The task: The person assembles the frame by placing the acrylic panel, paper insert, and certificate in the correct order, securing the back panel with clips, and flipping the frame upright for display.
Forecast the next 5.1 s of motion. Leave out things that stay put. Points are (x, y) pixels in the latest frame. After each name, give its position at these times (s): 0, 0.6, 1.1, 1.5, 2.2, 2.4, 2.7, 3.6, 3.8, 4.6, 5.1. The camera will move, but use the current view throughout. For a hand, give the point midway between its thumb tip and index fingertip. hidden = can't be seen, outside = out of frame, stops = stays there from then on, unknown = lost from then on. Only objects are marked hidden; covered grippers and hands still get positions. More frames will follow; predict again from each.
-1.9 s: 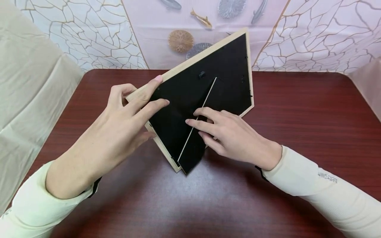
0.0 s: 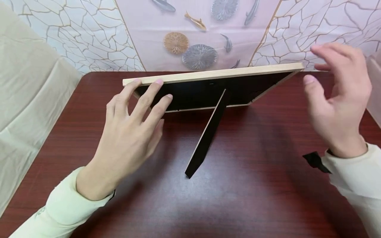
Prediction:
wooden picture frame with certificate: (210, 89) (210, 90) (210, 91) (209, 93) (216, 101) (218, 103) (219, 105) (214, 111) (214, 115) (221, 97) (217, 93)
left hand: (168, 107) (186, 101) (198, 99) (206, 102) (211, 100) (211, 101) (223, 140) (197, 159) (185, 138) (168, 100) (164, 95)
right hand: (307, 66) (286, 93) (278, 123) (265, 138) (239, 163) (235, 160) (235, 106) (224, 64) (236, 64) (259, 67) (277, 80)

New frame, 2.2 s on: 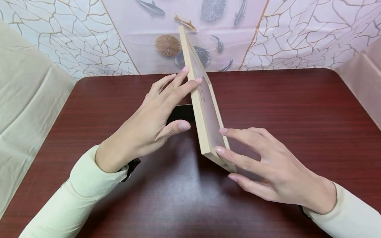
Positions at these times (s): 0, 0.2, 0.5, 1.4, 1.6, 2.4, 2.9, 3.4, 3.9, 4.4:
wooden picture frame with certificate: (204, 102) (205, 104) (206, 106) (204, 112) (203, 116) (211, 98) (207, 94) (209, 89) (208, 83) hidden
left hand: (198, 101) (198, 103) (210, 141) (188, 161) (173, 140) (159, 103) (155, 98) (156, 90) (157, 85) unknown
right hand: (227, 164) (223, 161) (222, 107) (213, 65) (224, 64) (247, 67) (266, 80) (266, 88) (265, 79) unknown

